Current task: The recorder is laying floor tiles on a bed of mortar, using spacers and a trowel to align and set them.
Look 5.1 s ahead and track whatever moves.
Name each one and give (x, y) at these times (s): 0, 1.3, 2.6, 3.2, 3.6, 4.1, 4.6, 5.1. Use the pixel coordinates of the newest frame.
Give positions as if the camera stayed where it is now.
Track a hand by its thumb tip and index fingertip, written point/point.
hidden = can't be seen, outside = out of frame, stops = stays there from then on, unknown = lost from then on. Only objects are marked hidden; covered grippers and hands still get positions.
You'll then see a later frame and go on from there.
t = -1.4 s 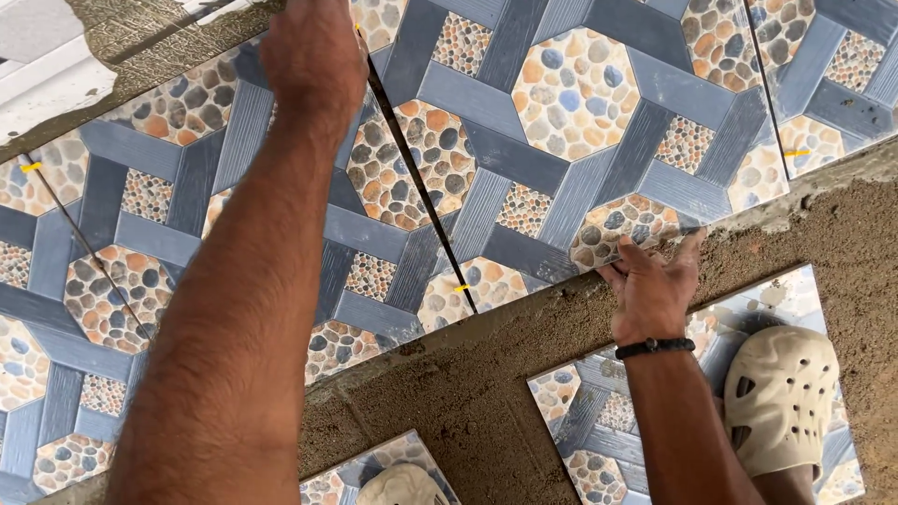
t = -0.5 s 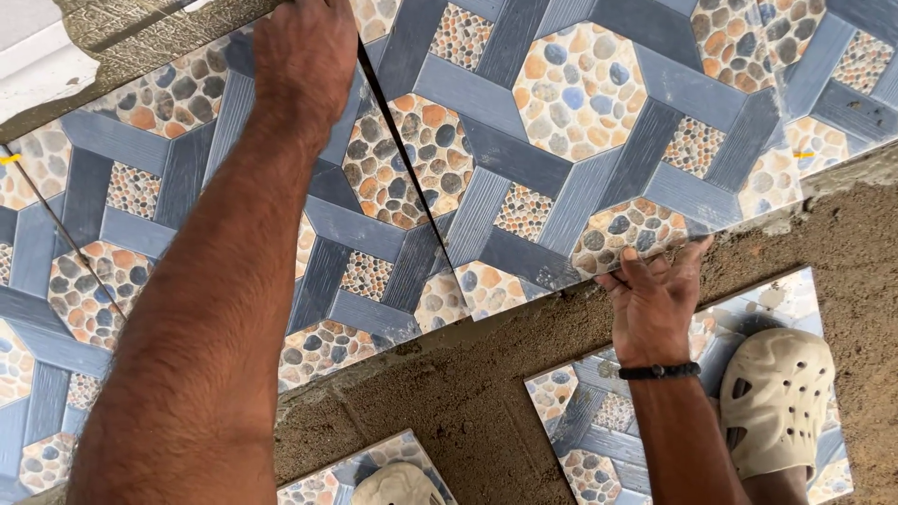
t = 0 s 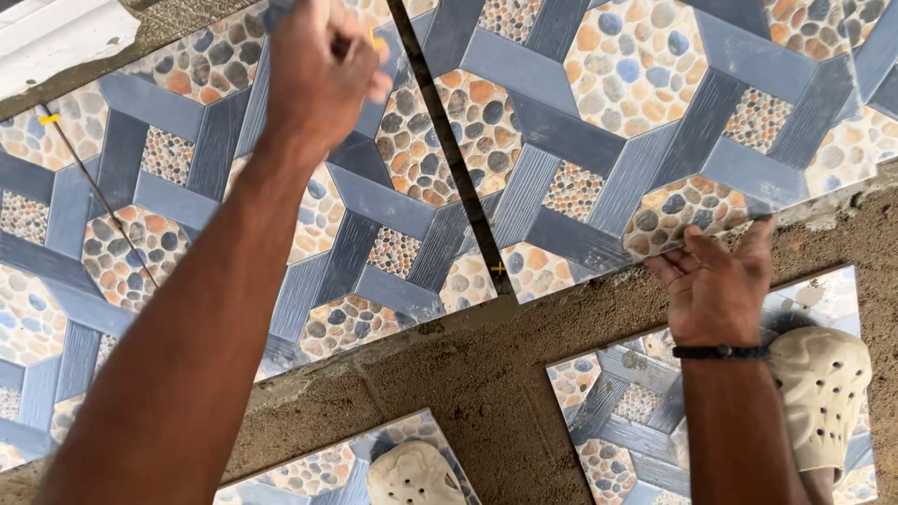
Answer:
blue pebble-pattern tile: (636, 63) (632, 59) (626, 39) (614, 67) (621, 66) (617, 71) (614, 63) (616, 54)
yellow cross tile spacer: (376, 42) outside outside stops
yellow cross tile spacer: (498, 267) hidden hidden hidden (450, 234) (492, 260) (491, 267) (491, 274)
left hand: (369, 32)/(367, 35) outside outside (410, 198)/(414, 182) (452, 233)/(461, 222) (481, 258)/(481, 247) (483, 249)/(479, 241) (488, 257)/(483, 258)
right hand: (693, 237)/(764, 216) (672, 217)/(694, 203) (653, 221)/(675, 209) (647, 223)/(653, 241) (647, 204)/(656, 220) (649, 200)/(669, 218) (642, 206)/(669, 239) (649, 202)/(680, 230)

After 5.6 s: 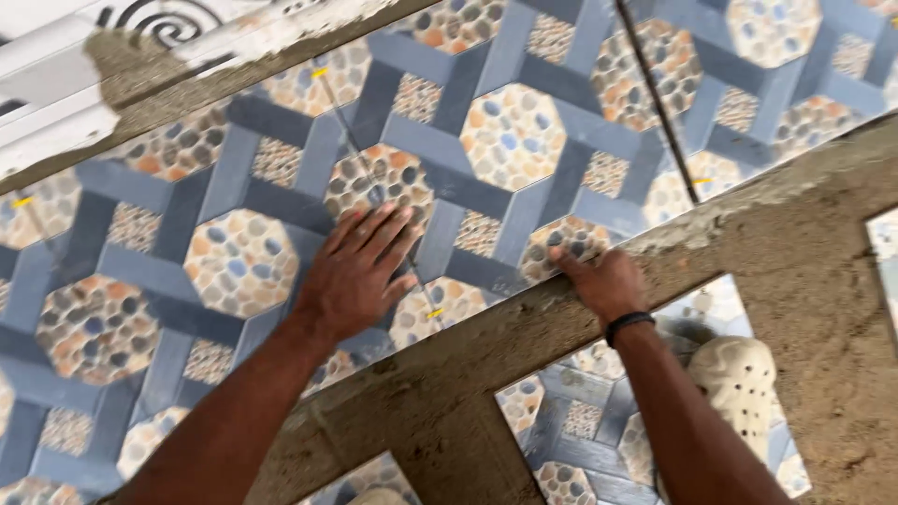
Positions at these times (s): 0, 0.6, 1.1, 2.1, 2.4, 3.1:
left hand: (416, 280)/(411, 227) (420, 288)/(395, 220) (440, 300)/(395, 216) (442, 288)/(393, 213) (444, 284)/(397, 204) (444, 275)/(394, 196)
right hand: (558, 254)/(598, 284) (629, 144)/(630, 158) (606, 86)/(631, 100) (613, 75)/(648, 74) (613, 88)/(643, 78) (588, 82)/(631, 70)

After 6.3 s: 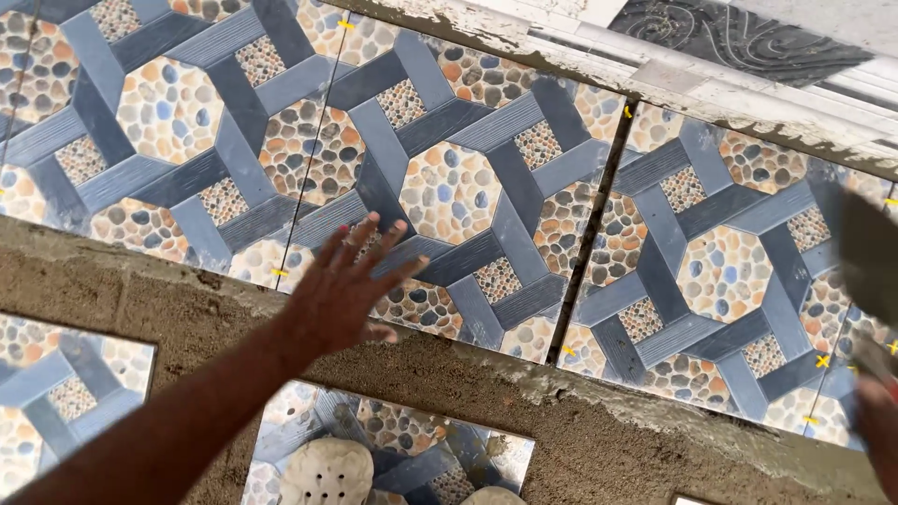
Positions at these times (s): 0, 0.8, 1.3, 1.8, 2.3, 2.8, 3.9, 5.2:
trowel with orange handle: (870, 288) (642, 69) (596, 47) (566, 37) (575, 62) (773, 195) (691, 255) (691, 255)
left hand: (394, 344)/(424, 255) (448, 319)/(476, 278) (457, 328)/(484, 279) (454, 325)/(482, 275) (464, 323)/(486, 270) (447, 314)/(476, 259) (451, 293)/(463, 257) (517, 147)/(500, 118)
right hand: (826, 349)/(820, 321) (668, 95)/(682, 73) (626, 71)/(634, 56) (595, 64)/(615, 39) (627, 110)/(645, 83) (844, 245)/(839, 265) (583, 196)/(608, 205) (735, 368)/(755, 384)

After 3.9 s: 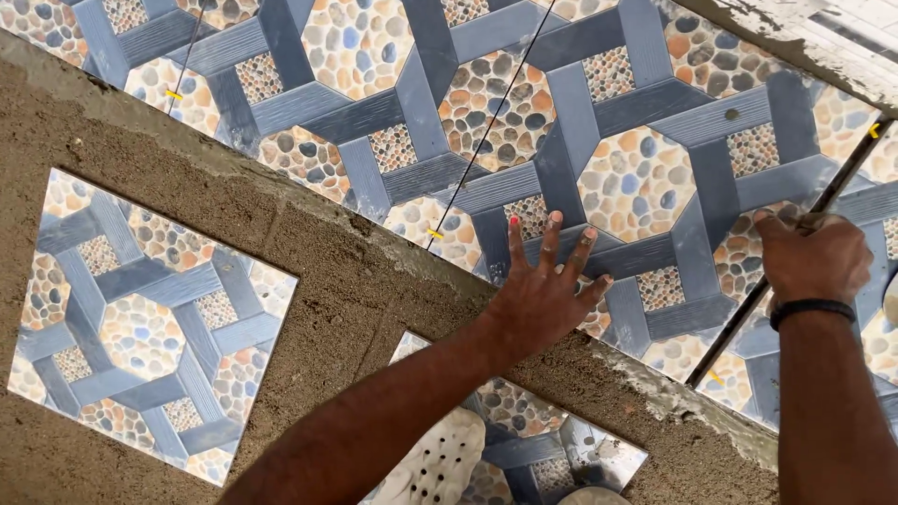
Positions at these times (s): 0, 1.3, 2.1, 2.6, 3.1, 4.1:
trowel with orange handle: (891, 297) (891, 297) (891, 297) (891, 297) (891, 297) outside
yellow cross tile spacer: (876, 130) (876, 130) (876, 130) hidden hidden (708, 152)
left hand: (589, 312)/(610, 274) (703, 157)/(687, 118) (747, 179)/(759, 135) (762, 134)/(785, 120) unknown
right hand: (760, 224)/(790, 239) outside (642, 344)/(649, 328) (677, 380)/(677, 378) (611, 364)/(623, 353) (854, 415)/(860, 411)

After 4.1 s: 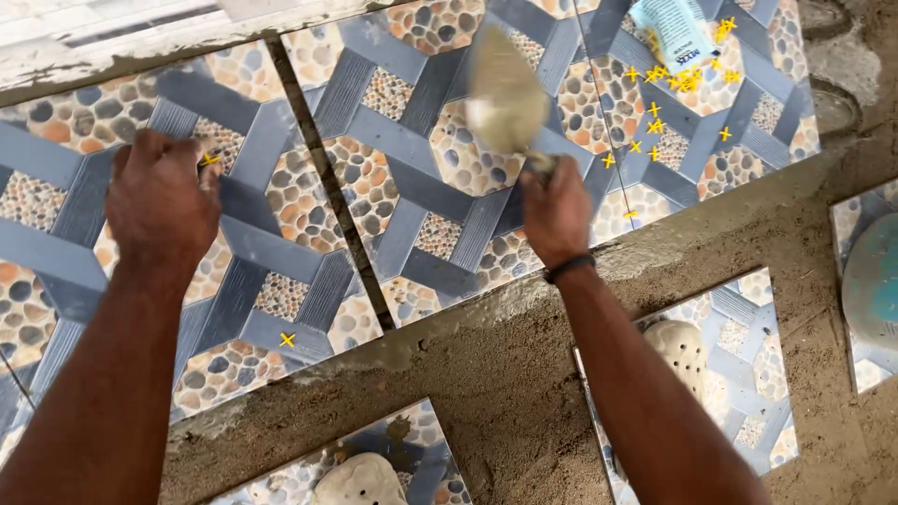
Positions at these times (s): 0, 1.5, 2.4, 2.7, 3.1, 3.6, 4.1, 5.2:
blue pebble-pattern tile: (470, 151) (435, 170) (434, 166) (427, 167) (408, 174) (403, 182) (402, 180) (458, 161)
trowel with orange handle: (514, 112) (692, 351) stops
yellow cross tile spacer: (209, 160) (208, 94) (217, 90) (211, 94) hidden hidden hidden (265, 72)
left hand: (220, 177)/(199, 151) (213, 100)/(210, 88) (198, 98)/(196, 84) (196, 104)/(191, 89) (180, 315)/(179, 292) (248, 413)/(242, 397) (328, 372)/(323, 366) (377, 313)/(330, 226)
right hand: (548, 177)/(553, 168) (554, 251)/(552, 261) (541, 263)/(579, 263) (532, 260)/(571, 261) (516, 264)/(525, 262) (507, 269)/(534, 262) (508, 270)/(531, 258) (549, 261)/(570, 258)

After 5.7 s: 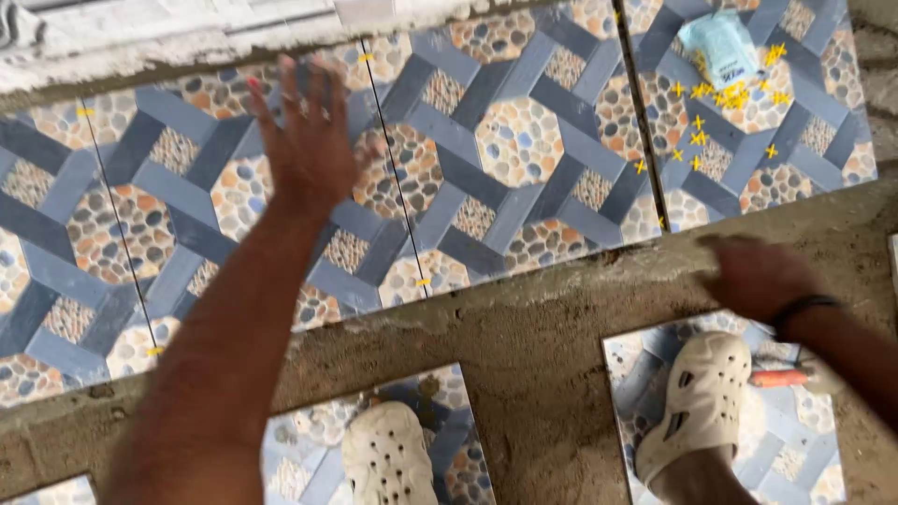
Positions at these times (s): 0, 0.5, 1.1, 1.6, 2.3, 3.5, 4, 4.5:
blue pebble-pattern tile: (747, 87) (747, 87) (747, 87) (747, 87) (795, 76) (791, 80) (782, 80) (774, 76)
yellow cross tile spacer: (640, 166) (640, 166) (640, 166) (640, 166) (640, 166) (640, 166) (640, 166) (575, 191)
left hand: (383, 143)/(330, 68) (278, 271)/(279, 210) (659, 181)/(665, 146) (693, 168)/(685, 151) outside outside outside (646, 166)/(648, 146)
right hand: (706, 275)/(707, 241) outside (866, 263)/(873, 248) outside outside outside outside outside

